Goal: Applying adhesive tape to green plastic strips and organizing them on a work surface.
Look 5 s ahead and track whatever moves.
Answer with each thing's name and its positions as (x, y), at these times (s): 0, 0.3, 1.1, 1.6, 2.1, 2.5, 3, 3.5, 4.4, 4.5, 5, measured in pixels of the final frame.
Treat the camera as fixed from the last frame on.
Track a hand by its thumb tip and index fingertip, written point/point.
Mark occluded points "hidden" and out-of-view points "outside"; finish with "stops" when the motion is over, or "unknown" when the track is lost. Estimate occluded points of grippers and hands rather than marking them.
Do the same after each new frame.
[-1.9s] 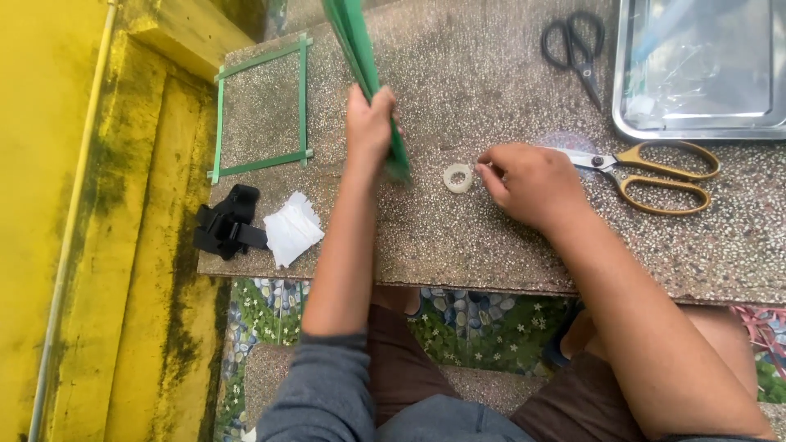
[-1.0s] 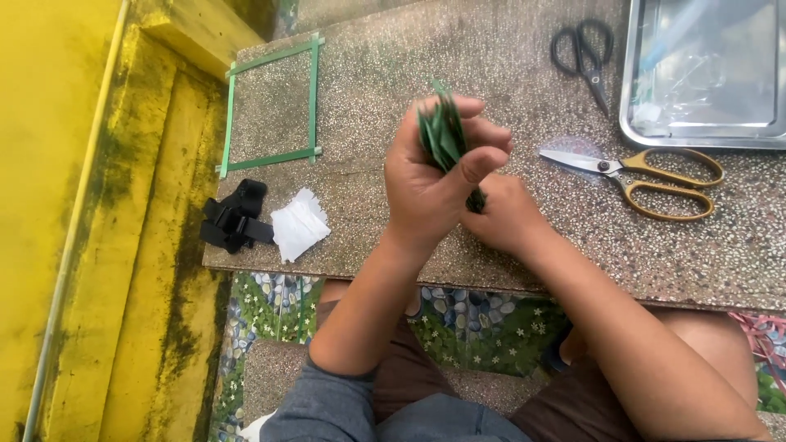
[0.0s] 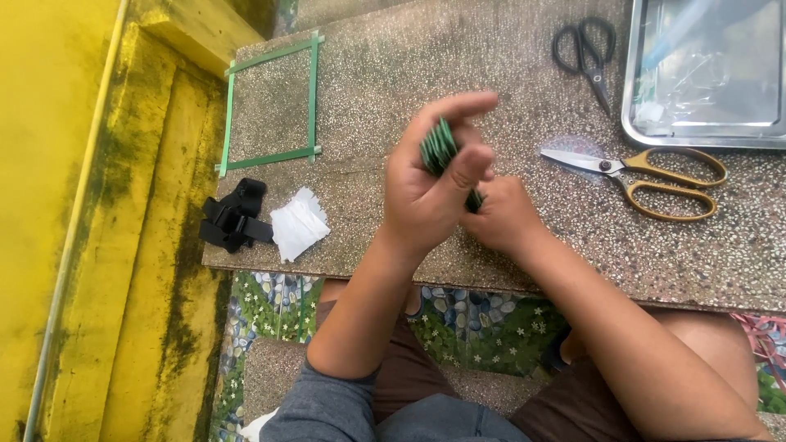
bundle of green plastic strips: (451, 162) (460, 163) (442, 156) (432, 154) (426, 162) (459, 177) (465, 184) (469, 284) (466, 239) (472, 227) (549, 213)
left hand: (483, 154)/(491, 106) (510, 160)/(505, 173) (410, 94)/(444, 149) (359, 105)/(419, 139) (324, 145)/(385, 149) (410, 196)/(408, 162) (408, 188)/(400, 192) (414, 286)/(399, 303) (418, 247)/(407, 255) (424, 241)/(413, 244) (385, 216)/(364, 194)
right hand: (458, 203)/(473, 222) (445, 201)/(467, 219) (431, 206)/(448, 216) (432, 207)/(462, 213) (485, 188)/(500, 210) (521, 188)/(539, 207) (522, 199)/(531, 207) (515, 283)/(533, 294) (518, 257)/(530, 259) (520, 243)/(530, 238) (533, 226)/(543, 233)

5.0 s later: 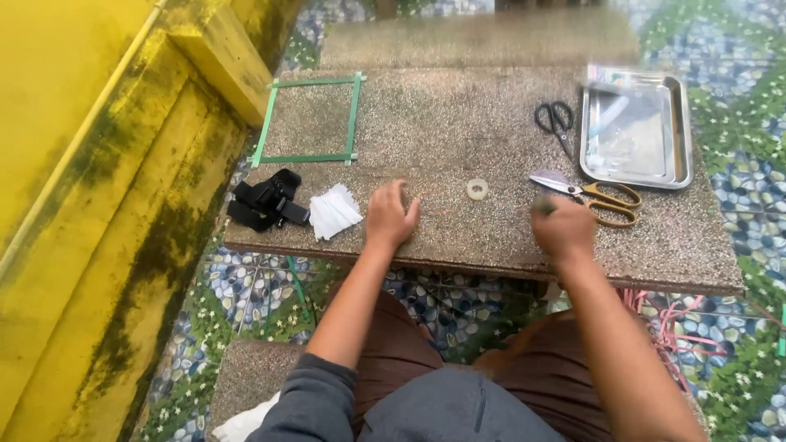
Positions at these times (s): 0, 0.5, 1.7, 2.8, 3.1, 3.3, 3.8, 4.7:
bundle of green plastic strips: (544, 205) (575, 193) (586, 198) (746, 135) (532, 208) (515, 217) (515, 246) (544, 304)
left hand: (418, 204)/(403, 185) (417, 205)/(413, 202) (400, 233)/(404, 229) (399, 249)/(403, 244) (395, 245)/(394, 229) (451, 251)/(438, 206) (451, 229)/(439, 250) (481, 303)/(465, 300)
right hand: (534, 213)/(538, 221) (562, 192)/(560, 212) (604, 188)/(600, 203) (608, 193)/(646, 219) (588, 212)/(599, 238) (577, 221)/(594, 243) (570, 237)/(586, 264) (498, 311)/(504, 302)

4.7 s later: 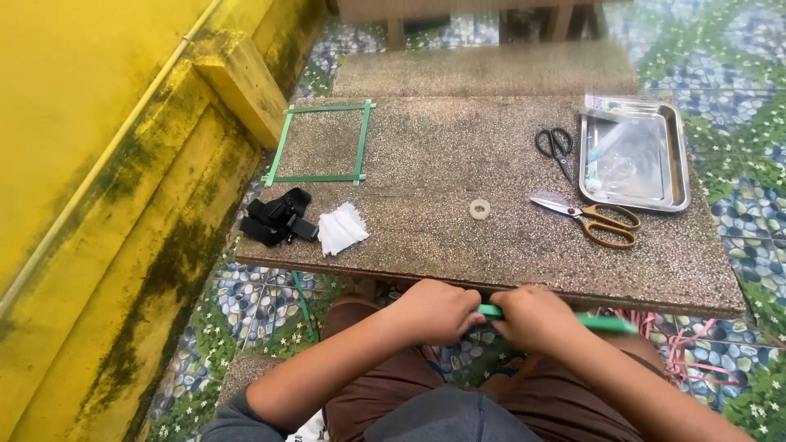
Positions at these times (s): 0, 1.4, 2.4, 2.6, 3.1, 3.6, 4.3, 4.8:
bundle of green plastic strips: (540, 318) hidden (456, 237) (453, 250) (448, 280) (455, 275) (659, 210) (509, 224)
left hand: (479, 315)/(463, 313) (398, 251)/(385, 282) (464, 293)/(473, 305) (476, 298)/(486, 308) (466, 278)/(464, 292) (485, 257)/(479, 285) (431, 301)/(429, 304) (371, 327)/(369, 322)
right hand: (497, 325)/(503, 317) (567, 311)/(565, 295) (478, 332)/(476, 303) (479, 335)/(479, 280) (465, 341)/(485, 347) (478, 318)/(485, 325) (573, 241)/(568, 243) (546, 222)/(552, 249)

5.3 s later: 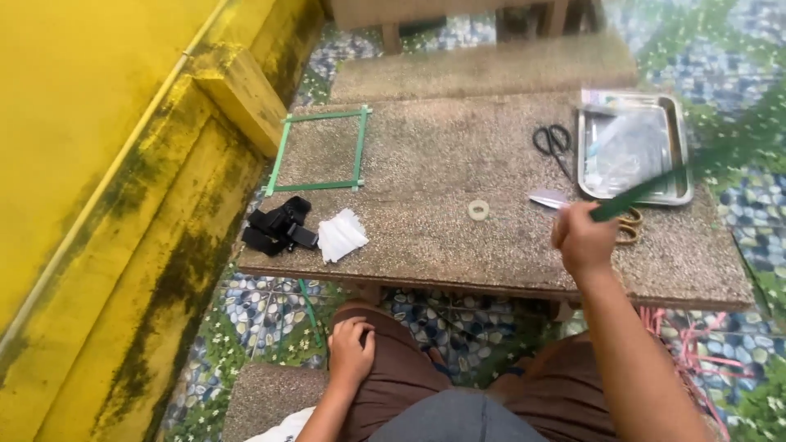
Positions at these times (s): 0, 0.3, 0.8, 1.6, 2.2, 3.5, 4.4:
bundle of green plastic strips: (669, 178) (511, 216) (586, 207) (470, 233) (543, 246) (556, 169) hidden
left hand: (371, 333)/(373, 331) (367, 334)/(371, 332) (371, 331)/(374, 327) (465, 196)/(473, 213) (507, 240)/(481, 206) (364, 314)/(362, 309) (366, 317)/(364, 311)
right hand: (572, 207)/(573, 234) (551, 215)/(559, 248) (560, 212)/(570, 228) (487, 267)/(503, 282) (506, 253)/(524, 262) (511, 204)/(521, 222) (526, 228)/(530, 218)

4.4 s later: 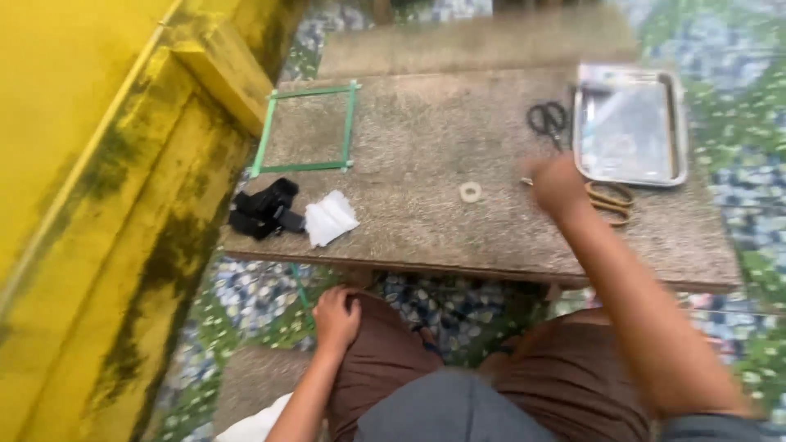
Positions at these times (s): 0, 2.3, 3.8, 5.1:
bundle of green plastic strips: hidden (518, 212) (538, 216) (501, 194)
left hand: (356, 302)/(354, 296) (359, 301)/(356, 299) (360, 301)/(361, 298) (519, 191)/(517, 175)
right hand: (518, 212)/(522, 202) (546, 177)/(547, 174) (527, 195)/(541, 224) (473, 218)/(484, 234)

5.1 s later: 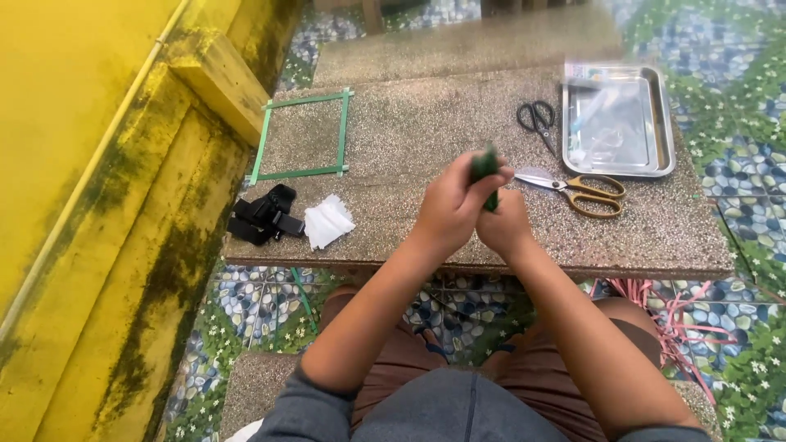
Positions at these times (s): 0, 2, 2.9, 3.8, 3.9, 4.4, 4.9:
bundle of green plastic strips: (486, 184) (534, 163) (551, 193) (478, 208) (447, 161) (306, 137) (394, 186)
left hand: (501, 178)/(499, 164) (370, 308)/(371, 307) (465, 192)/(470, 190) (433, 227)/(427, 241) (403, 197)/(405, 218) (389, 183)/(394, 209) (373, 168)/(386, 195)
right hand: (463, 210)/(474, 225) (556, 138)/(555, 157) (512, 203)/(518, 204) (522, 202)/(524, 177) (542, 191)/(555, 162) (574, 244)/(574, 223) (570, 243)/(569, 230)

